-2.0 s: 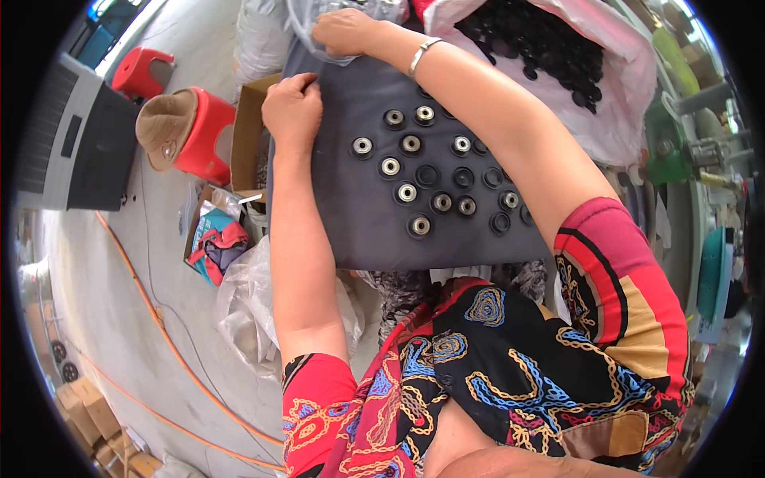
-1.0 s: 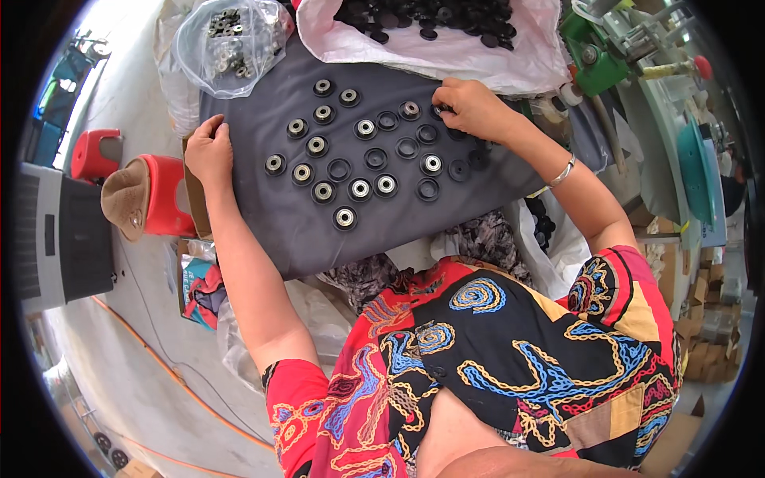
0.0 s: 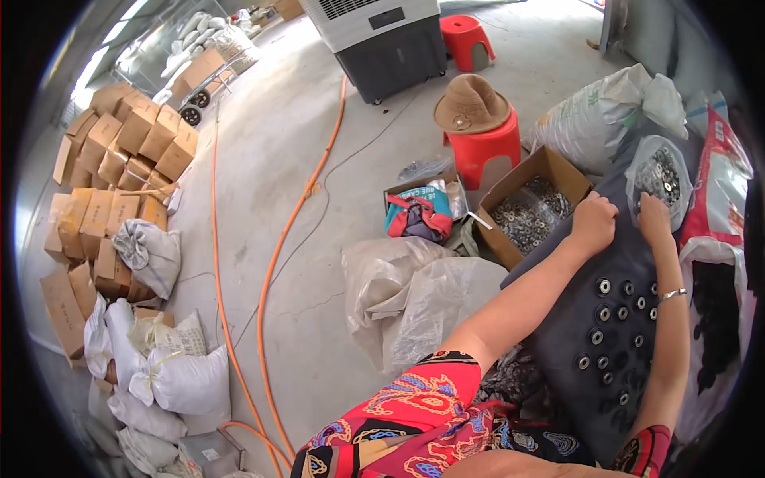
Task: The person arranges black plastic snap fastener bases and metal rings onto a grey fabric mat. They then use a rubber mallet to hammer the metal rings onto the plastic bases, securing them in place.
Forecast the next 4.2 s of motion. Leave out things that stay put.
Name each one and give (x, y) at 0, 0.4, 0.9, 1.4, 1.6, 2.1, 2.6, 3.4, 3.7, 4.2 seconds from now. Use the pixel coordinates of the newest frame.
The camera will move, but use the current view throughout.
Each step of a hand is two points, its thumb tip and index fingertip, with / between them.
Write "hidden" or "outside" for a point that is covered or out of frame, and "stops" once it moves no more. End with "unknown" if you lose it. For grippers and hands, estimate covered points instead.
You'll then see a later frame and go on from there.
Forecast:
silver metal ring: hidden hidden (688, 367) (644, 392) (644, 391) (652, 394) stops
left hand: (610, 218)/(613, 216) (611, 219)/(615, 218) (603, 205)/(605, 199) (596, 202)/(599, 194) (597, 202)/(600, 195) (602, 207)/(604, 203) (607, 208)/(610, 203) (599, 203)/(601, 196) (595, 202)/(599, 196) (600, 207)/(603, 202)
right hand: (645, 210)/(644, 203) (643, 216)/(645, 205) (680, 363)/(688, 351) (639, 397)/(644, 388) (639, 396)/(644, 388) (671, 311)/(676, 300) (636, 197)/(635, 193) (662, 391)/(667, 381) (652, 391)/(658, 381) (666, 379)/(672, 371)

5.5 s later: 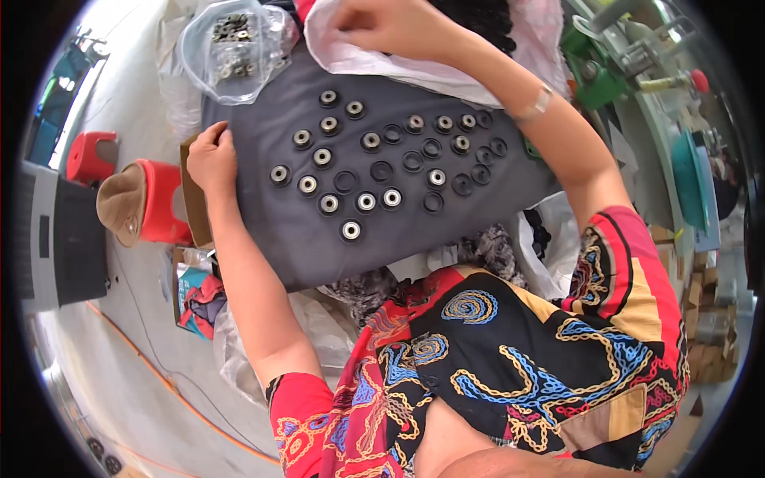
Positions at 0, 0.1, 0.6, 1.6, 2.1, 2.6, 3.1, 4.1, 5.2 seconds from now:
silver metal ring: (338, 35) (459, 79) (488, 120) hidden hidden hidden (495, 124) stops
silver metal ring: hidden hidden hidden hidden (255, 109) (327, 62) (499, 147) hidden hidden
right hand: (342, 34)/(330, 24) (459, 84)/(450, 73) (485, 124)/(480, 114) (243, 73)/(238, 69) (259, 106)/(255, 105) (340, 64)/(326, 54) (500, 150)/(493, 139) (256, 70)/(254, 71) (488, 164)/(482, 153)

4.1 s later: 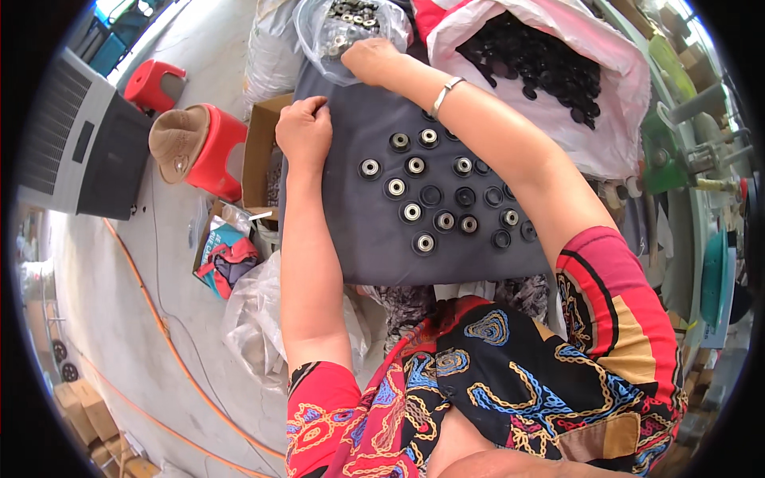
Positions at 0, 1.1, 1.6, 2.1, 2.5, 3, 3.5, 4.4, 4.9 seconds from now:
silver metal ring: hidden hidden hidden hidden hidden (434, 43) (524, 220) (549, 230) (549, 230)
right hand: (361, 66)/(357, 65) (542, 215)/(539, 205) (546, 186)/(546, 179) (357, 66)/(354, 63) (354, 64)/(352, 63) (433, 44)/(426, 30) (528, 224)/(526, 214) (366, 66)/(362, 59) (368, 66)/(365, 64)

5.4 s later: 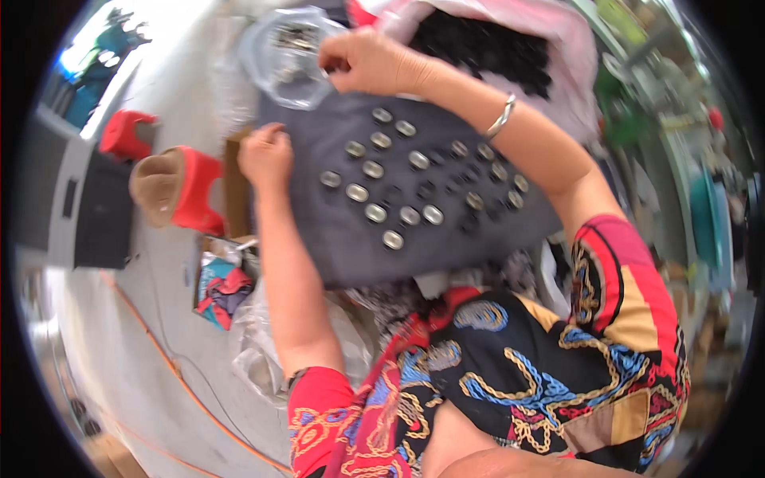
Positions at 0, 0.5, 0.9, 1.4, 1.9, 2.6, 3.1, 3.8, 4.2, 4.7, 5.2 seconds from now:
orange rubber mallet: hidden hidden hidden (617, 167) (590, 147) (579, 191) (547, 169) (529, 155) (516, 154) (496, 155) (482, 147)
silver metal ring: (326, 72) (482, 207) (480, 212) (479, 206) stops
left hand: (279, 134)/(279, 126) (274, 137)/(273, 128) (275, 138)/(273, 130) (260, 140)/(261, 131) (273, 179)/(267, 164) (291, 202)/(286, 190) (292, 201)/(288, 190) stops
right hand: (339, 82)/(332, 70) (492, 210)/(486, 201) (485, 216)/(487, 211) (620, 199)/(623, 196) (597, 173)/(595, 172) (580, 235)/(591, 200) (555, 217)/(556, 180) (542, 196)/(542, 161) (533, 198)/(530, 161) (520, 196)/(514, 159) (505, 189)/(498, 151)

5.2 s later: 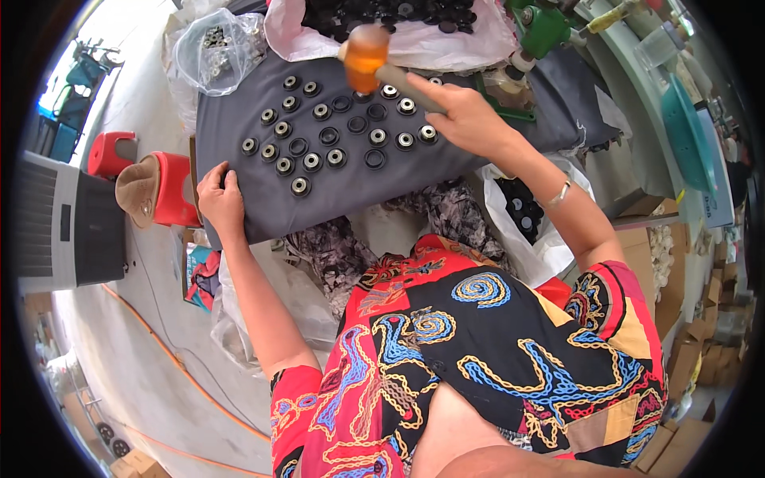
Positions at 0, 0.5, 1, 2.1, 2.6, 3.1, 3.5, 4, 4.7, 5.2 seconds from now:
orange rubber mallet: (390, 75) (378, 82) (433, 87) (467, 109) (458, 128) (432, 136) (402, 127) (359, 140) (322, 141) (291, 142)
right hand: (431, 116)/(408, 75) (427, 119)/(401, 79) (473, 138)/(453, 94) (503, 162)/(489, 115) (500, 178)/(481, 133) (482, 180)/(457, 136) (458, 169)/(429, 126) (428, 178)/(387, 139) (391, 171)/(346, 138) (376, 172)/(322, 137)

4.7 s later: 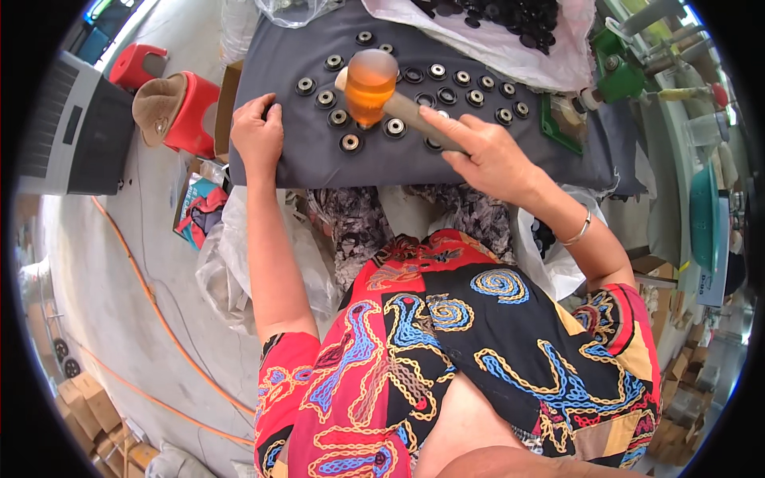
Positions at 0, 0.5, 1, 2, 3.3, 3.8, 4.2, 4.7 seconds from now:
orange rubber mallet: (397, 105) (371, 94) (354, 51) (363, 45) (418, 31) (404, 38) (381, 23) (540, 94)
right hand: (452, 157)/(424, 111) (443, 153)/(409, 101) (418, 113)/(390, 60) (415, 102)/(387, 54) (458, 89)/(440, 40) (448, 80)/(430, 40) (421, 58)/(404, 18) (553, 165)/(555, 126)

